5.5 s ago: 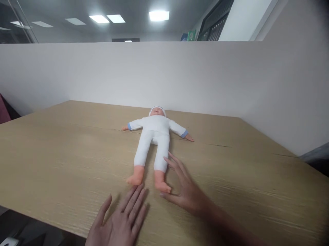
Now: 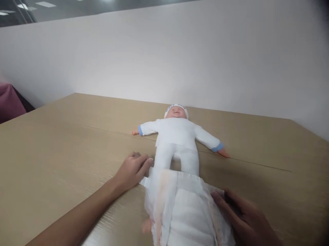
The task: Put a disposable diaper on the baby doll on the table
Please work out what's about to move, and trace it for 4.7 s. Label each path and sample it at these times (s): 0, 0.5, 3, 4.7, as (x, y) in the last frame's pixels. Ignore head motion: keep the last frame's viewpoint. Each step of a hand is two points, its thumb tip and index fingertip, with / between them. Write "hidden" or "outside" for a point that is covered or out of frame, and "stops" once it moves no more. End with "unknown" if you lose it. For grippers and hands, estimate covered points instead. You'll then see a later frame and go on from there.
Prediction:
baby doll in white outfit: (176, 145) (176, 145) (179, 142) (174, 132)
white disposable diaper: (188, 215) (186, 225) outside hidden
left hand: (151, 159)/(147, 169) (148, 158)/(142, 167) (195, 225)/(220, 237) (237, 179)/(280, 163)
right hand: (213, 193)/(217, 204) (219, 191)/(220, 198) outside unknown

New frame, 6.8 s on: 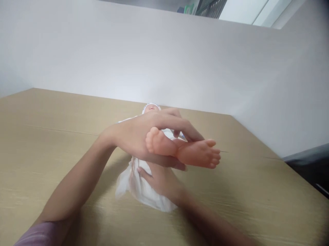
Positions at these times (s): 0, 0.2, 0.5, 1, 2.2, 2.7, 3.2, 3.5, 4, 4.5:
baby doll in white outfit: (153, 133) (153, 132) (153, 130) (154, 135) (151, 138) (151, 139) (150, 139) (150, 144) (147, 152) (147, 153)
white disposable diaper: (147, 181) (147, 182) (148, 184) (151, 190) (151, 190) (150, 193) (147, 185) (153, 190) (153, 202) (153, 197)
left hand: (185, 165)/(204, 154) (186, 167)/(200, 153) (180, 163)/(199, 153) (181, 192)/(197, 185) (124, 212)/(139, 194) (127, 211)/(140, 194) (129, 210)/(134, 197) (128, 222)/(131, 212) (119, 245)/outside outside/(132, 242)

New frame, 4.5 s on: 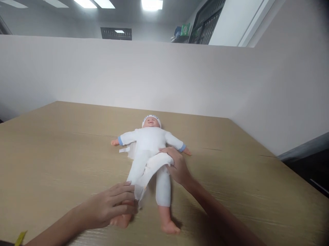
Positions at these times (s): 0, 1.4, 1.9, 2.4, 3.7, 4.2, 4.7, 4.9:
white disposable diaper: (151, 168) (154, 152) (152, 149) (152, 148) (153, 148) (153, 148) (156, 149) (158, 150)
left hand: (126, 217)/(137, 210) (143, 140)/(137, 147) (141, 137)/(138, 147) (140, 145)/(139, 146) (134, 132)/(134, 134) (134, 140)/(134, 136) (164, 145)/(164, 143) (162, 146)/(164, 142)
right hand: (166, 160)/(160, 157) (162, 141)/(161, 146) (164, 137)/(167, 145) (166, 135)/(168, 145) (163, 134)/(163, 142) (163, 135)/(162, 141) (163, 135)/(163, 142) (165, 138)/(167, 146)

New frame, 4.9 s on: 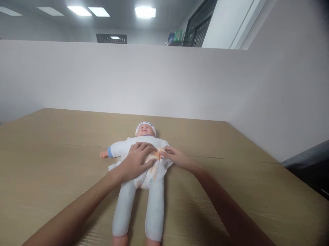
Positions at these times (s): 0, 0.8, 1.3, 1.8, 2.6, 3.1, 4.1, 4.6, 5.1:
left hand: (155, 159)/(157, 153) (153, 159)/(161, 155) (153, 159)/(160, 154) (152, 160)/(162, 155) (161, 163)/(161, 159) (161, 164)/(163, 165) (158, 153)/(154, 143) (128, 161)/(123, 166) (131, 166)/(130, 170)
right hand: (159, 149)/(162, 156) (164, 149)/(165, 155) (167, 152)/(166, 151) (159, 168)/(160, 154) (166, 165)/(166, 162) (170, 161)/(168, 163) (168, 161)/(166, 162) (160, 165)/(165, 179) (159, 168)/(162, 167)

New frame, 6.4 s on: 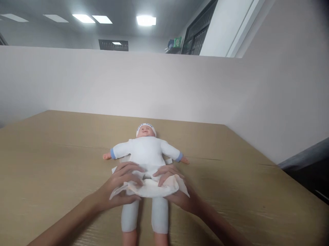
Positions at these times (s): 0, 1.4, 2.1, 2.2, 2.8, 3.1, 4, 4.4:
white disposable diaper: (150, 187) (148, 166) (147, 164) (148, 164) (148, 167) (147, 167) (147, 169) (148, 170)
left hand: (139, 198)/(142, 187) (140, 178)/(145, 168) (138, 164)/(141, 156) (138, 163)/(140, 155) (132, 156)/(136, 153) (133, 153)/(137, 156) (126, 157)/(122, 162) (127, 161)/(127, 161)
right hand: (159, 193)/(158, 188) (154, 164)/(153, 160) (153, 155)/(151, 149) (152, 155)/(151, 149) (161, 151)/(156, 151) unknown

